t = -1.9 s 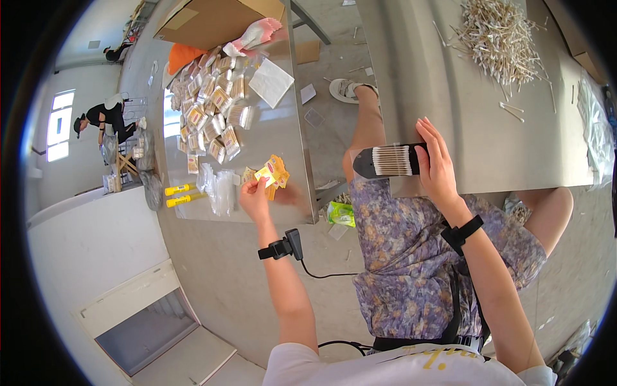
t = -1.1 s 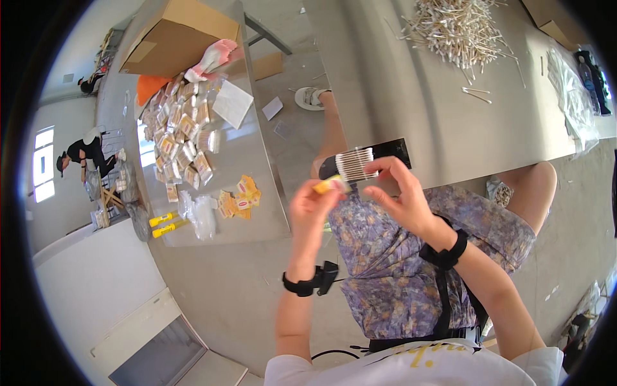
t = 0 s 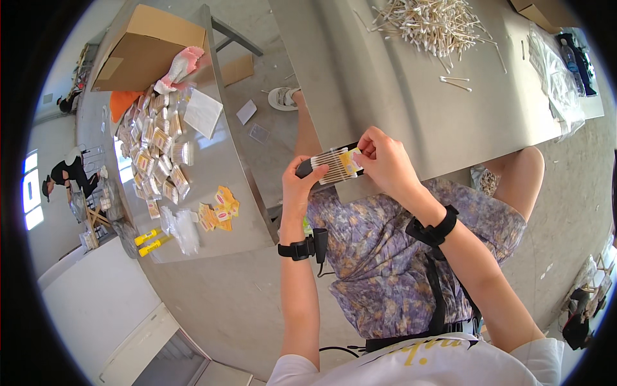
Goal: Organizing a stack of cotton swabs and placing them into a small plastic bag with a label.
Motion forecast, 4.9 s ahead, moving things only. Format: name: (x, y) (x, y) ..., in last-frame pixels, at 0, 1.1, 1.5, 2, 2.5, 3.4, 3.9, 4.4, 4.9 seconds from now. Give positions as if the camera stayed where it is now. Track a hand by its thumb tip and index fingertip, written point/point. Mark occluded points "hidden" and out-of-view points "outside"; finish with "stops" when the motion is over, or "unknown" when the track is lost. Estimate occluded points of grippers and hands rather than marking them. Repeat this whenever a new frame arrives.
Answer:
yellow paper label: (351, 161) (333, 164) (333, 164) (333, 167) stops
small bunch of cotton swabs: hidden hidden hidden hidden hidden (438, 48) (430, 75) (426, 93) (453, 93)
left hand: (326, 165)/(315, 160) (328, 165)/(318, 161) (328, 165)/(319, 162) (329, 164)/(319, 161) (324, 163)/(316, 156) (448, 78)/(442, 53) (429, 116)/(424, 98) (405, 104)/(393, 83) (453, 82)/(455, 66)
right hand: (356, 156)/(365, 149) (340, 159)/(348, 156) (341, 164)/(349, 167) (361, 149)/(355, 128) (362, 141)/(359, 117) (448, 107)/(451, 105) (455, 118)/(454, 114) (454, 118)/(454, 115) (460, 108)/(462, 100)

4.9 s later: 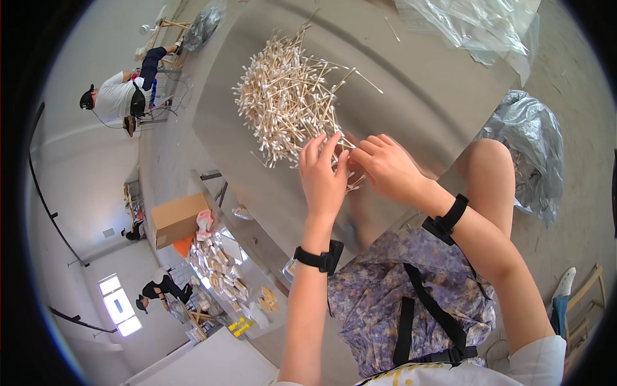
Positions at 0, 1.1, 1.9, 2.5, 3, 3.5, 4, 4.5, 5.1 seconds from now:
small bunch of cotton swabs: (347, 164) (335, 181) (335, 182) (339, 181) (334, 172) (328, 174) (326, 171) (337, 178) (341, 173)
left hand: (343, 153)/(336, 135) (320, 193)/(324, 201) (318, 194)/(321, 204) (353, 194)/(322, 178) (347, 187)/(336, 186) (340, 198)/(335, 197) (340, 197)/(331, 193) (341, 194)/(328, 188) (344, 193)/(332, 188)
right hand: (364, 170)/(359, 164) (354, 188)/(345, 183) (346, 188)/(345, 182) (558, 177)/(558, 160) (362, 174)/(347, 164) (357, 191)/(343, 172) (355, 192)/(341, 175) (398, 72)/(385, 55) (414, 9)/(410, 3)

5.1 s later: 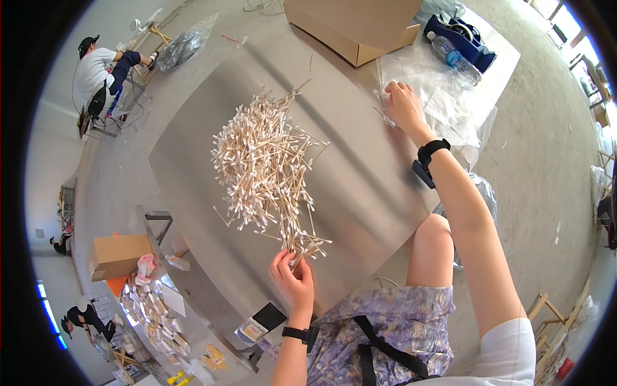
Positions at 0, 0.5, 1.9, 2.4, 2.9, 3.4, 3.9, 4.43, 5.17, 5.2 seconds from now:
single cotton swab: (383, 116) (364, 115) (308, 255) (314, 258) (317, 258) (321, 251) (323, 245) (320, 257) (334, 246) (331, 247)
left hand: (301, 261)/(292, 256) (303, 261)/(294, 255) (301, 258)/(291, 253) (297, 261)/(287, 255) (320, 273)/(318, 267) (292, 257)/(288, 258) (292, 249)/(288, 249) (288, 267)/(285, 266) (272, 242)/(266, 239) (270, 237)/(263, 233)
right hand: (389, 98)/(387, 91) (373, 116)/(373, 111) (319, 247)/(316, 246) (326, 246)/(325, 246) (317, 253)/(316, 255) (319, 247)/(320, 247) (320, 244)/(322, 242) (316, 251)/(313, 248) (325, 238)/(322, 241) (324, 239)/(321, 242)

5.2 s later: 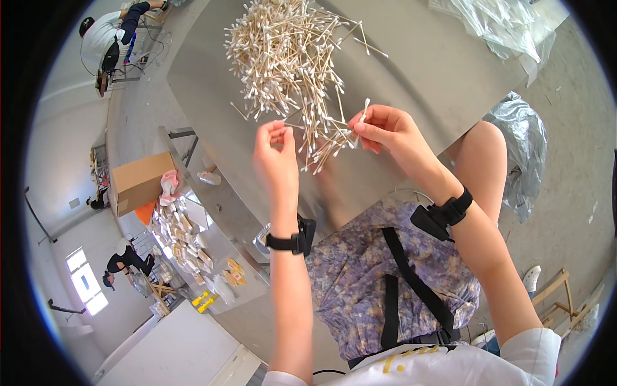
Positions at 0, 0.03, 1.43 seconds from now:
single cotton swab: (362, 123) (359, 124) (373, 104)
left hand: (295, 134)/(288, 130) (293, 128)/(285, 124) (361, 194)/(360, 174)
right hand: (356, 124)/(353, 129) (354, 124)/(351, 130) (373, 107)/(371, 105)

